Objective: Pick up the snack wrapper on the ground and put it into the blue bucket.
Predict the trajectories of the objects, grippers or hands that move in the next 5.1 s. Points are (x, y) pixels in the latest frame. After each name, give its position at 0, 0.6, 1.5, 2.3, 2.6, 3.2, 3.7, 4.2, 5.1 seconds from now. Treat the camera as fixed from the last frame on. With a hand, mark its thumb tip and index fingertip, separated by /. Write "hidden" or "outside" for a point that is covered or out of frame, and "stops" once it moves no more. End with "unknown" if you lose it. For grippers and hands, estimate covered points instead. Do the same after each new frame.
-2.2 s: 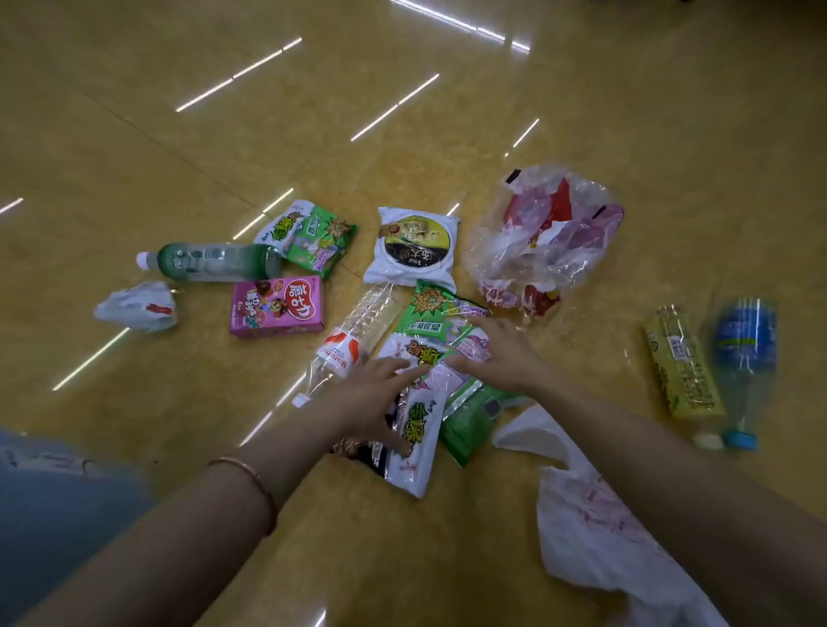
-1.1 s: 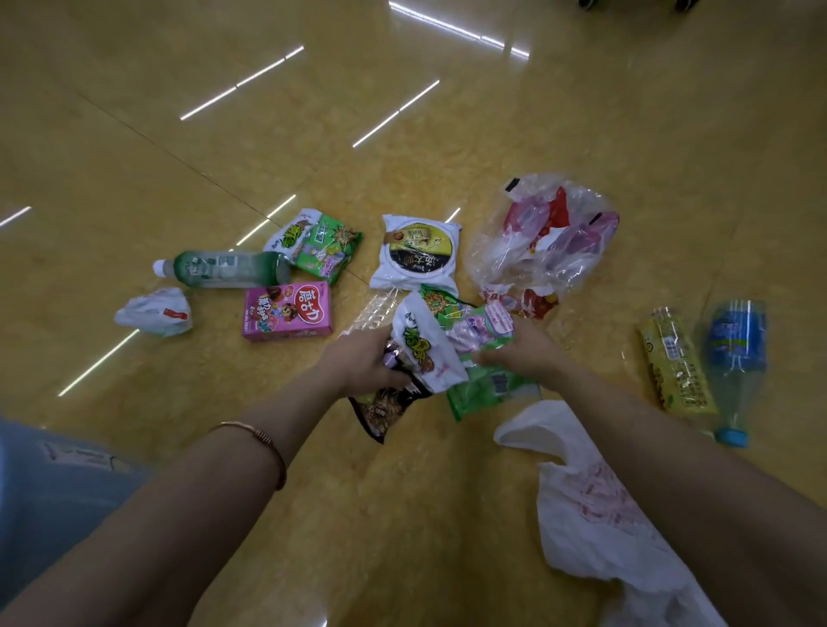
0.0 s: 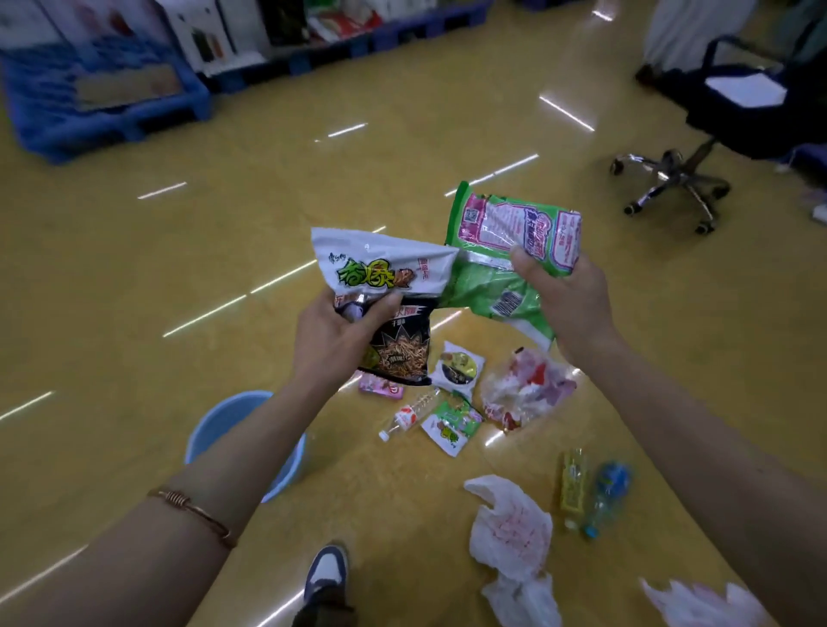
black and white snack wrapper: (384, 304) (100, 361) (179, 433) (221, 456) (208, 458) (199, 466) stops
green snack wrapper with pink label: (510, 261) (291, 290) (274, 394) (290, 430) (275, 460) stops
left hand: (397, 300)/(380, 290) (121, 348)/(109, 349) (189, 437)/(179, 439) (229, 457)/(211, 444) (217, 461)/(199, 444) (234, 391)/(220, 360) (390, 343)/(392, 318) (517, 342)/(517, 331) (445, 381)/(442, 366)
right hand: (514, 251)/(516, 243) (260, 277)/(263, 272) (239, 400)/(244, 385) (245, 430)/(257, 413) (224, 430)/(245, 413) (254, 368)/(288, 344) (446, 347)/(475, 335) (589, 363)/(617, 351) (463, 395)/(483, 384)

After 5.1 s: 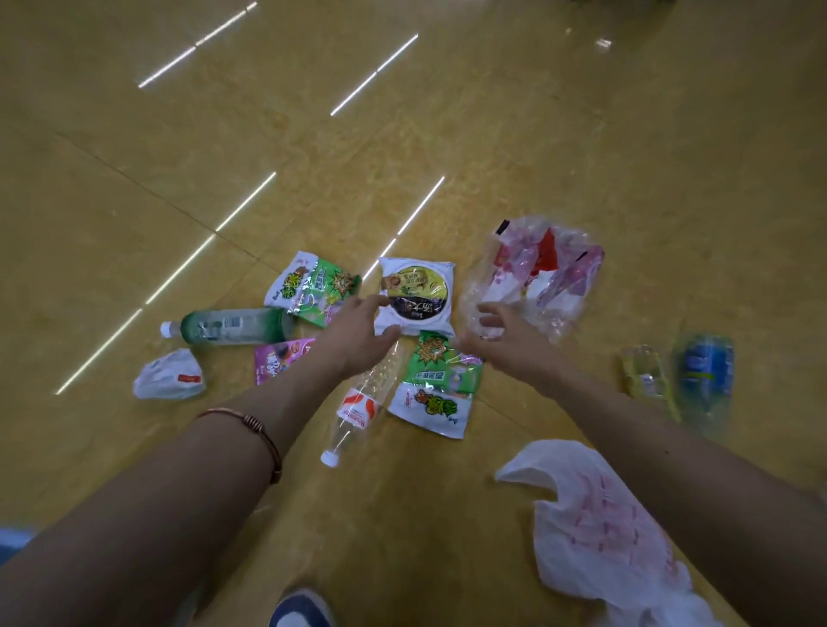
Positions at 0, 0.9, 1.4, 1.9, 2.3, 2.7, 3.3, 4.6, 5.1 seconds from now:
green and white snack wrapper: (438, 385) (429, 398) (432, 408) (449, 351) (445, 197) outside outside hidden (185, 547)
clear bottle with red and white label: (364, 398) (370, 401) (371, 400) (347, 377) (151, 211) hidden hidden outside outside
left hand: (401, 327)/(385, 298) (397, 400)/(371, 345) (392, 406)/(372, 354) (386, 356)/(352, 300) (207, 111)/(46, 21) unknown
right hand: (449, 342)/(475, 305) (425, 402)/(447, 339) (429, 414)/(454, 363) (448, 332)/(478, 308) outside/(487, 6) unknown

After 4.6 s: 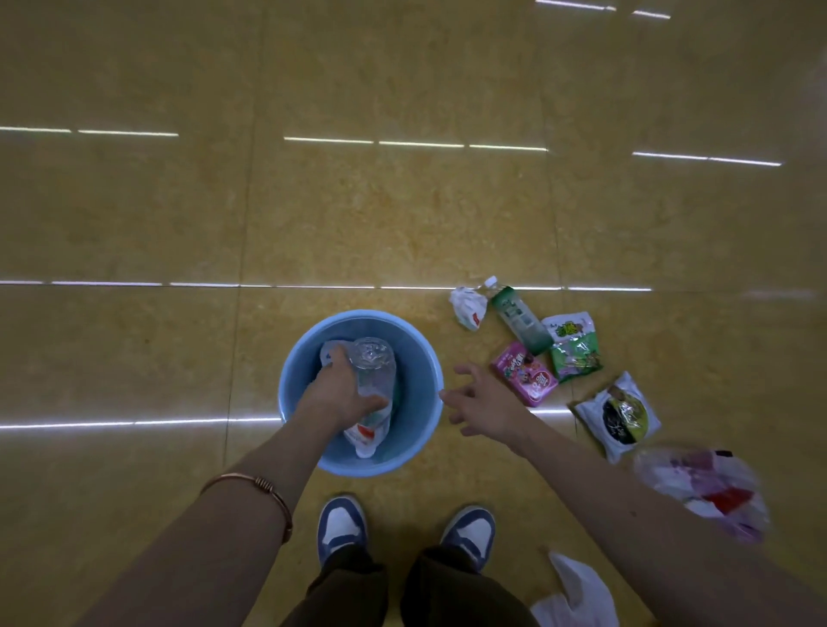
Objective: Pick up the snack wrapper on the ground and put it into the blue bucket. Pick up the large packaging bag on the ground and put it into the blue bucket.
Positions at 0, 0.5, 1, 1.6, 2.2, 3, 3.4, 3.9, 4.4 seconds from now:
clear bottle with red and white label: (370, 394) (391, 400) (391, 400) hidden hidden hidden hidden hidden hidden
large clear and red packaging bag: (704, 491) (704, 491) (704, 491) (704, 491) (704, 491) (704, 491) (704, 491) (704, 491) (688, 504)
left hand: (384, 399)/(341, 349) (409, 374)/(385, 339) outside outside outside outside (730, 451)/(739, 428) (644, 449)/(673, 402) (628, 454)/(648, 402)
right hand: (438, 390)/(451, 368) (509, 345)/(534, 317) outside outside outside outside (773, 488)/(793, 481) (677, 467)/(728, 462) (639, 476)/(693, 462)

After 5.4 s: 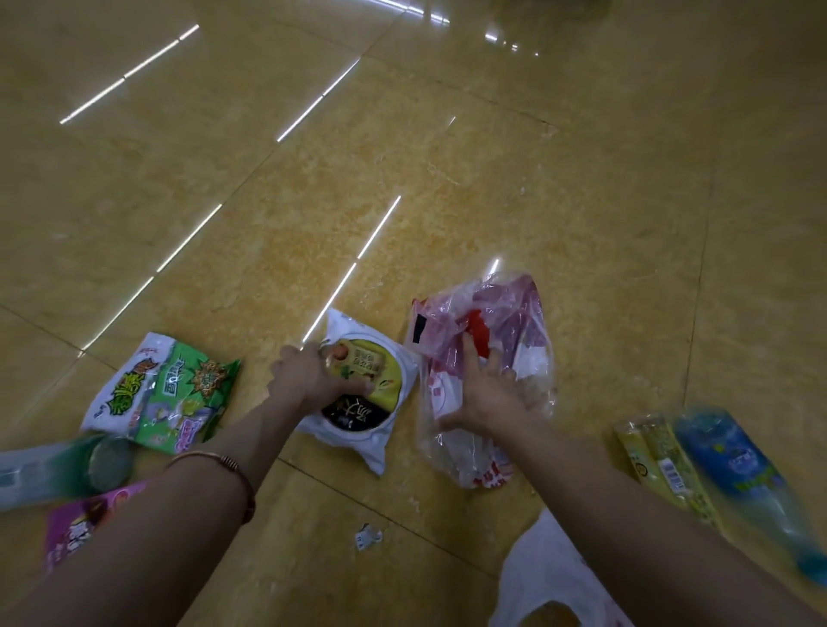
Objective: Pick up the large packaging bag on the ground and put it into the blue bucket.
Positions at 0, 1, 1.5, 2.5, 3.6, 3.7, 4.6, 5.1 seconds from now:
white noodle packet with yellow and black circle: (358, 388) (408, 207) hidden hidden hidden hidden hidden hidden
large clear and red packaging bag: (482, 375) (559, 233) hidden hidden hidden hidden hidden hidden
left hand: (381, 387)/(323, 353) (417, 240)/(369, 223) unknown
right hand: (435, 425)/(468, 329) (543, 229)/(555, 189) unknown

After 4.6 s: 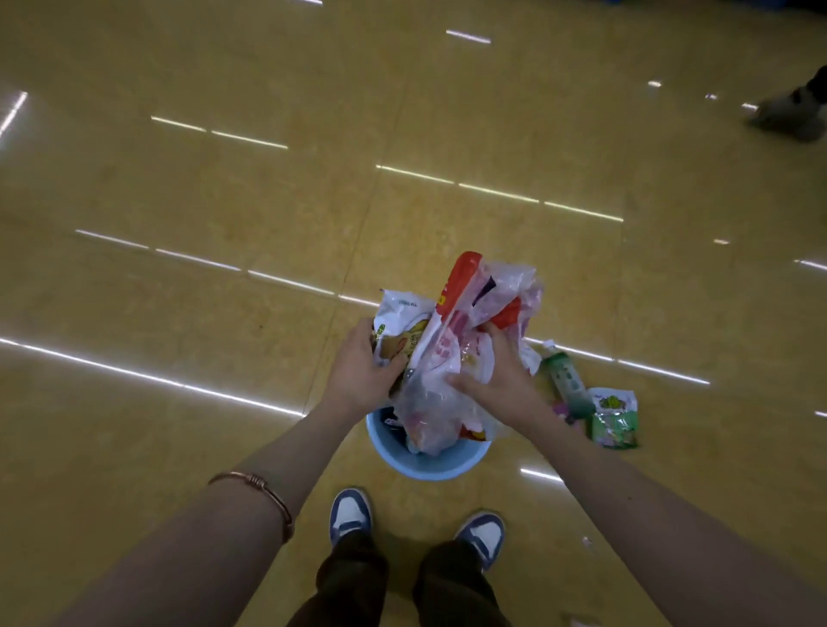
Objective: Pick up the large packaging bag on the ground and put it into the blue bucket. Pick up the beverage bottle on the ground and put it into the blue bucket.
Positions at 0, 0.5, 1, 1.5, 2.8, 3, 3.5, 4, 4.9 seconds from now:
white noodle packet with yellow and black circle: (399, 331) (394, 379) (403, 380) (413, 372) (402, 383) (399, 384) (403, 383) (459, 384) hidden
large clear and red packaging bag: (465, 349) (439, 389) (445, 388) (440, 395) (432, 402) (429, 406) (431, 411) (420, 424) (420, 424)
left hand: (404, 354)/(388, 343) (398, 400)/(389, 380) (412, 401)/(398, 373) (402, 394)/(398, 360) (435, 436)/(436, 396) (429, 435)/(433, 393) (436, 417)/(436, 398) (471, 362)/(475, 324) unknown
right hand: (444, 371)/(472, 320) (399, 424)/(417, 382) (412, 419)/(417, 424) (408, 413)/(406, 409) (439, 393)/(439, 356) (435, 383)/(428, 355) (439, 376)/(436, 370) (478, 348)/(505, 318) unknown

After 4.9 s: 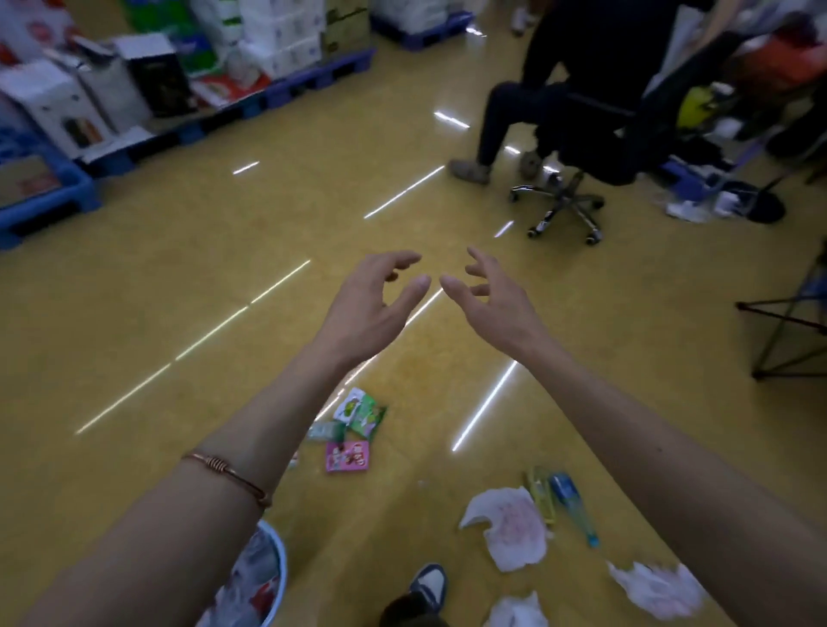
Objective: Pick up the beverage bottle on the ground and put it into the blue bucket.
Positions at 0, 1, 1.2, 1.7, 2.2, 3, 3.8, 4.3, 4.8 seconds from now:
left hand: (427, 278)/(424, 257) outside outside outside outside (719, 422)/(712, 400) (582, 468)/(584, 457) (539, 493)/(561, 487) (540, 490)/(558, 488)
right hand: (443, 273)/(470, 241) outside outside outside outside (743, 427)/(754, 408) (592, 463)/(607, 446) (568, 503)/(582, 478) (562, 506)/(577, 487)

